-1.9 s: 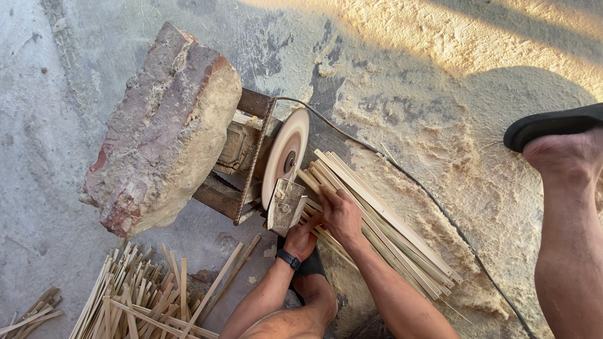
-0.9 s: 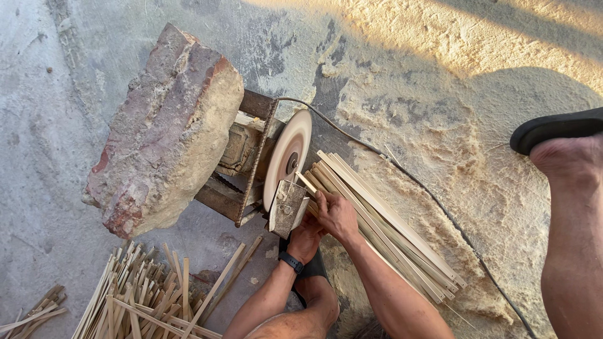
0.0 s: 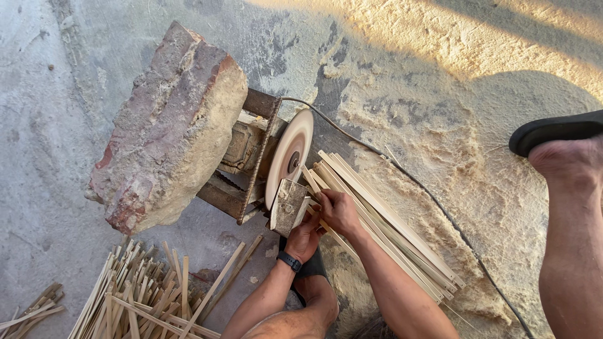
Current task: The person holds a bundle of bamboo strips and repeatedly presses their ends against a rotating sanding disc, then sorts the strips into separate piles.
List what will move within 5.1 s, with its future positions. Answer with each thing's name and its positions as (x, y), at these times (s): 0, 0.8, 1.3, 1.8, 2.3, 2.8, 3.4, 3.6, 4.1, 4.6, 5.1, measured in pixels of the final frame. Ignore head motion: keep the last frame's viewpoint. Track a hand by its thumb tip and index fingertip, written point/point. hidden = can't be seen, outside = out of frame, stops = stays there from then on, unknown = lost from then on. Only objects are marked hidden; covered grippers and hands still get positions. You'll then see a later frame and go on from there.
bundle of bamboo strips: (388, 226) (388, 226) (388, 226) (388, 226) (377, 217) (381, 219) (397, 233) (415, 252) (409, 179) (487, 241) (338, 222)
left hand: (314, 214)/(319, 207) (315, 217)/(320, 210) (318, 218)/(324, 208) (290, 261)/(294, 256) (338, 280)/(339, 274) (321, 282)/(321, 274) (285, 272)/(282, 254) (343, 242)/(375, 228) (335, 185)/(337, 162) (388, 271)/(389, 206) (349, 234)/(335, 179)
right hand: (319, 196)/(315, 195) (321, 199)/(325, 187) (319, 198)/(316, 196) (320, 198)/(320, 190) (339, 229)/(363, 181) (352, 234)/(375, 191) (389, 230)/(388, 212) (392, 243)/(392, 217) (430, 222)/(478, 205) (373, 240)/(381, 221) (365, 252)/(369, 237)

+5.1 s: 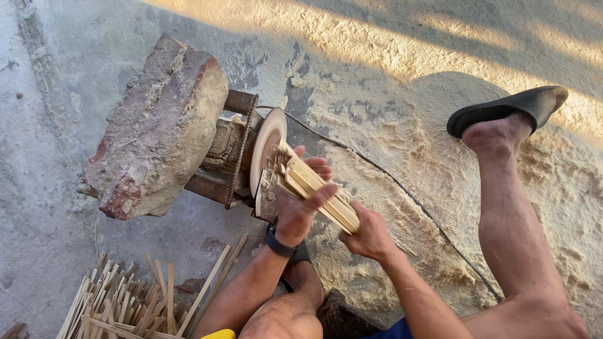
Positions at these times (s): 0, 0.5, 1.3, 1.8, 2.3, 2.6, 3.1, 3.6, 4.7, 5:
bundle of bamboo strips: (318, 191) (343, 247) (332, 238) (325, 236) (325, 228) (340, 225) (342, 222) (344, 214) (338, 240) (338, 247)
single bamboo strip: hidden hidden (329, 205) (328, 205) (363, 210) stops
left hand: (329, 190)/(311, 154) (316, 208)/(322, 207) (301, 205)/(305, 204) (301, 204)/(305, 203) (314, 213)/(314, 216) (232, 209)/(229, 210) (202, 179)/(204, 176) (204, 190)/(206, 189) (314, 210)/(315, 208) (310, 213)/(313, 210)
right hand: (346, 231)/(347, 217) (337, 243)/(347, 224) (307, 187)/(306, 183) (306, 181)/(305, 174) (321, 241)/(329, 203) (335, 235)/(336, 212) (335, 233)/(339, 212) (336, 226)/(338, 204) (320, 223)/(328, 211) (326, 217)/(327, 220)

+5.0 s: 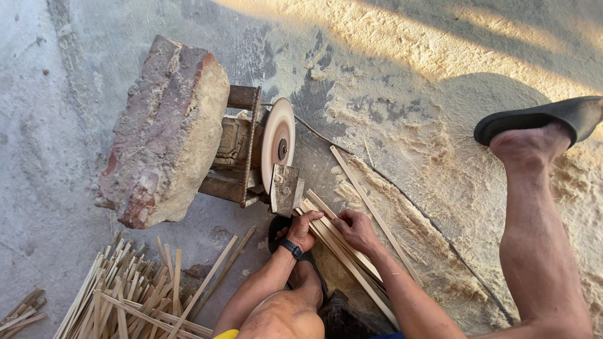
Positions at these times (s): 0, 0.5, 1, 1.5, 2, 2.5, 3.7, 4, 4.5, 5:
left hand: (320, 213)/(323, 210) (319, 209)/(321, 206) (317, 203)/(321, 202) (318, 202)/(321, 200) (317, 204)/(314, 194) (317, 205)/(315, 194) (317, 204)/(312, 197) (315, 206)/(311, 197) (315, 202)/(312, 196) (314, 209)/(316, 202)
right hand: (336, 220)/(337, 222) (325, 186)/(322, 188) (313, 179)/(313, 176) (321, 181)/(323, 173) (317, 179)/(313, 181) (314, 174)/(315, 167) (316, 176)/(317, 176) (314, 176)/(317, 168) (330, 191)/(328, 191) (314, 185)/(311, 186)

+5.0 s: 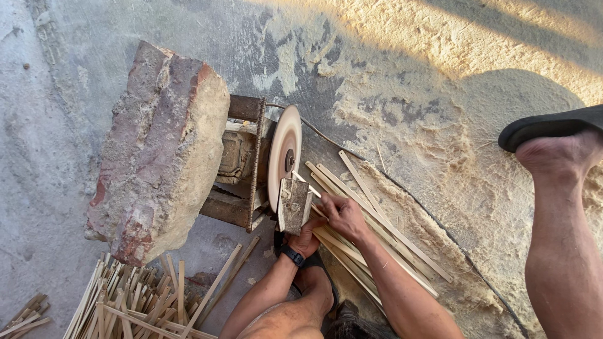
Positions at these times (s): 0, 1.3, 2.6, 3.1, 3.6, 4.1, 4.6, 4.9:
right hand: (324, 200)/(320, 199) (320, 192)/(320, 190) (321, 199)/(319, 196) (330, 209)/(335, 198) (321, 193)/(319, 197) (321, 194)/(323, 186) (333, 207)/(333, 214) (319, 194)/(319, 189)

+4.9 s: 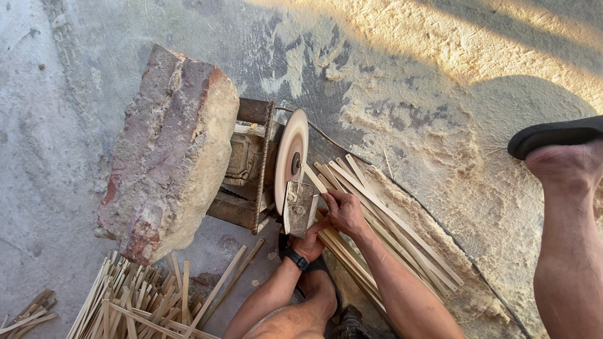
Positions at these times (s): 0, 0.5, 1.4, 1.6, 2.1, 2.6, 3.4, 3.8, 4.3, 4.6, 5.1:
right hand: (324, 196)/(323, 191) (326, 197)/(327, 187) (326, 204)/(321, 204) (328, 200)/(330, 196) (336, 224)/(341, 227) (323, 191)/(325, 205) (335, 217)/(342, 209) (325, 197)/(319, 198) (323, 194)/(325, 189) (335, 211)/(340, 203) (332, 196)/(334, 203)

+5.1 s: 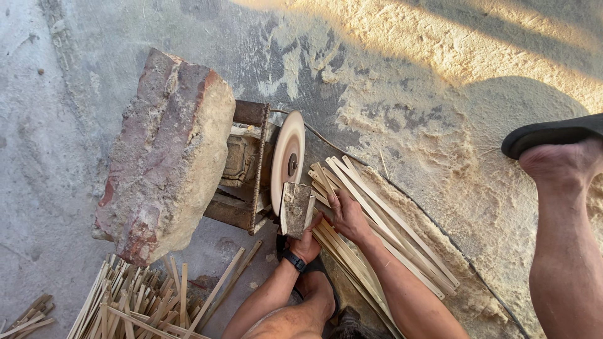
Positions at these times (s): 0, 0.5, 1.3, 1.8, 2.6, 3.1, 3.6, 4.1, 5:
left hand: (320, 216)/(322, 213) (320, 220)/(321, 209) (325, 217)/(323, 213) (326, 227)/(322, 210) (326, 219)/(324, 215) (328, 224)/(323, 209) (324, 219)/(324, 210) (327, 228)/(327, 214) (330, 223)/(330, 211)
right hand: (330, 197)/(333, 204) (320, 192)/(320, 208) (336, 223)/(335, 225) (321, 198)/(319, 205) (338, 216)/(337, 218) (322, 194)/(319, 193) (332, 199)/(336, 189) (324, 200)/(319, 201) (335, 234)/(340, 226)

